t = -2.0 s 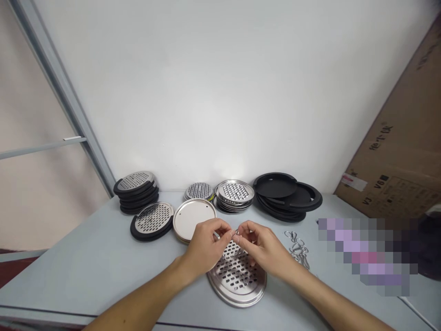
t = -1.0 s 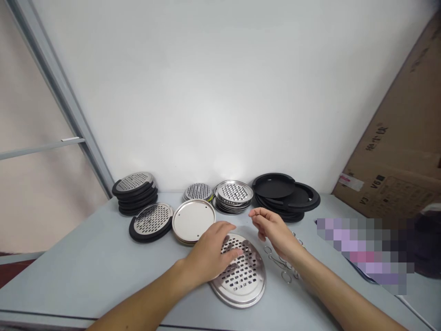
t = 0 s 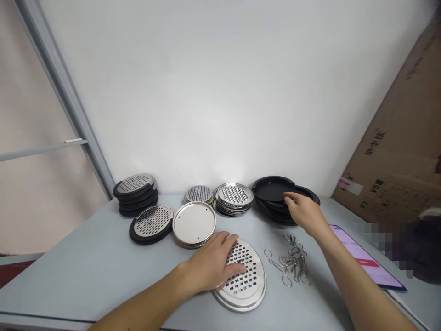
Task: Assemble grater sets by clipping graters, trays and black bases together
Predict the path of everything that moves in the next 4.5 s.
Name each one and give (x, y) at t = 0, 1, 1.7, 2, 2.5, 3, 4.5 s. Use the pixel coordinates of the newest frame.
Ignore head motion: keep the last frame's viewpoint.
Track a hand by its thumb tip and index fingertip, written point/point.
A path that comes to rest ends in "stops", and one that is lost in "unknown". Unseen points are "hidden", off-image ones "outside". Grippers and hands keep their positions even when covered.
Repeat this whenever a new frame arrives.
round perforated steel grater with tray: (238, 274) (238, 274) (238, 274) (238, 274) (238, 274) (238, 275) (253, 234)
round black plastic base: (274, 188) (274, 180) (234, 234) (229, 224) (229, 223) (229, 223) (232, 243)
left hand: (245, 270)/(240, 237) (245, 271)/(240, 237) (222, 215)/(226, 212) (213, 209)/(217, 204) (214, 209)/(217, 202) (213, 208)/(216, 203) (216, 215)/(221, 213)
right hand: (286, 198)/(280, 195) (289, 185)/(289, 186) (250, 218)/(248, 216) (256, 217)/(251, 217) (244, 247)/(246, 245) (243, 241)/(251, 243) (262, 210)/(256, 206)

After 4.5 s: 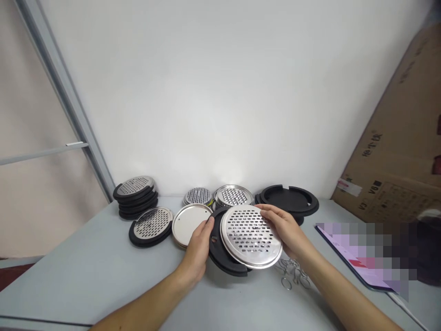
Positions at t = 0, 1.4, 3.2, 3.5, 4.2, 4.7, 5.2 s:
round perforated steel grater with tray: (251, 236) (237, 239) (254, 290) (264, 291) hidden hidden hidden
round black plastic base: (230, 246) (230, 241) (235, 297) (240, 294) (238, 292) (235, 294) (234, 295)
left hand: (214, 217)/(219, 215) (227, 230)/(223, 214) unknown
right hand: (260, 212)/(254, 208) (258, 221)/(271, 232) (271, 282)/(253, 262) (267, 270)/(255, 262) (251, 218)/(243, 226) (248, 215)/(235, 218) (240, 220)/(225, 223)

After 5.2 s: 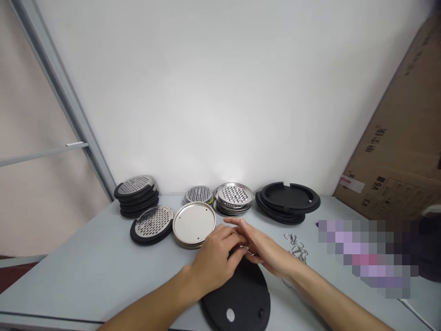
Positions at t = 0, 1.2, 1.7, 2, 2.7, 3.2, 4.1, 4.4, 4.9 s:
small metal wire clip: hidden (232, 241) (233, 242) (234, 244) (233, 246) (233, 246) (235, 250) stops
left hand: (244, 248)/(250, 246) (233, 240)/(234, 242) (230, 240)/(232, 245) (229, 242)/(233, 248) (227, 243)/(232, 250) (226, 242)/(230, 249) (227, 251)/(232, 258) (228, 252)/(232, 257) (231, 252)/(233, 258)
right hand: (240, 218)/(225, 221) (233, 242)/(232, 244) (238, 245)/(229, 243) (240, 249)/(232, 249) (243, 249)/(235, 252) (243, 252)/(235, 254) (248, 257)/(245, 265) stops

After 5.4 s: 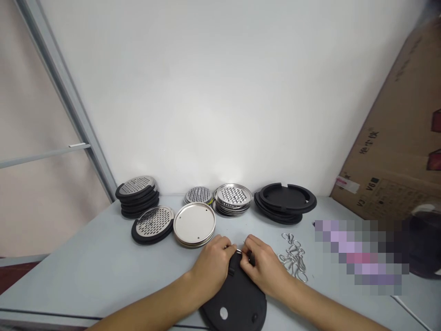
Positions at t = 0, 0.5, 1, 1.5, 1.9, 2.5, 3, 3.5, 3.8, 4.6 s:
round perforated steel grater with tray: hidden hidden (259, 286) (235, 271) (228, 264) (229, 262) (228, 249) (228, 250) (227, 251) (235, 235)
round black plastic base: (233, 293) (231, 292) (236, 291) (227, 279) (226, 272) (230, 270) (228, 256) (229, 258) (229, 259) (237, 243)
small metal wire clip: (238, 250) (238, 243) (241, 239) (233, 217) (232, 218) (225, 219) hidden hidden hidden hidden
left hand: (231, 252)/(239, 253) (230, 247)/(240, 247) (248, 257)/(251, 251) (232, 233)/(251, 238) (216, 215)/(236, 240) (223, 244)/(234, 230) (217, 214)/(227, 222) (219, 217)/(227, 222) (219, 217)/(227, 222) (225, 225)/(229, 217)
right hand: (247, 254)/(246, 260) (241, 241)/(237, 242) (236, 225)/(234, 225) (233, 205)/(230, 202) (233, 205)/(232, 205) (239, 214)/(229, 220) (236, 222)/(227, 231) (235, 225)/(230, 232) (235, 225)/(231, 234) (249, 211)/(240, 214)

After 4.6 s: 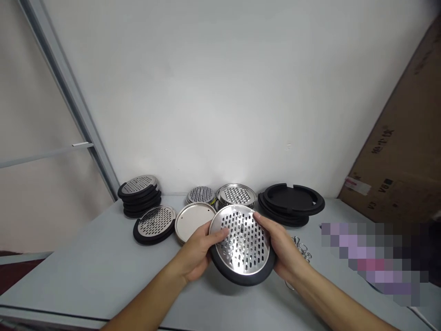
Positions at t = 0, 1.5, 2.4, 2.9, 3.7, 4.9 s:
round perforated steel grater with tray: (239, 240) (162, 195) (154, 213) (154, 216) (150, 217) (150, 217)
round black plastic base: (241, 248) (163, 201) (155, 218) (154, 221) (149, 222) (149, 222)
left hand: (228, 229)/(233, 220) (148, 200)/(151, 195) (142, 211)/(142, 211) (141, 213)/(135, 212) (194, 210)/(194, 212) (213, 230)/(212, 234)
right hand: (253, 214)/(244, 217) (253, 211)/(237, 211) (247, 218)/(233, 221) (238, 229)/(233, 231) (236, 230)/(233, 234) (229, 238)/(229, 243)

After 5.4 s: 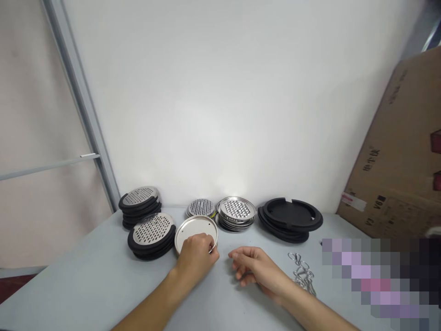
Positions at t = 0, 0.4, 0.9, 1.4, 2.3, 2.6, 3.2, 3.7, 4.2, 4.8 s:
round shallow steel tray: (196, 237) (195, 238) (199, 233) (240, 265) (234, 282) stops
flat perforated metal disc: (201, 208) (201, 208) (201, 208) (201, 208) (201, 208) (201, 208) (201, 208) (202, 207) (201, 207) (226, 227)
left hand: (212, 246)/(212, 252) (209, 250)/(212, 251) (208, 248)/(214, 252) (247, 293)/(234, 296) (227, 260)/(226, 263) (206, 224)/(211, 223) (198, 209)/(200, 210) (201, 209)/(201, 212) (200, 207)/(201, 210) (223, 232)/(224, 237)
right hand: (231, 254)/(231, 260) (230, 255)/(231, 260) (234, 245)/(232, 252) (245, 235)/(244, 241) (248, 256)/(243, 260) (246, 255)/(243, 260) (246, 255)/(242, 259) (245, 256)/(242, 259) (246, 255)/(242, 259) (249, 241)/(247, 252)

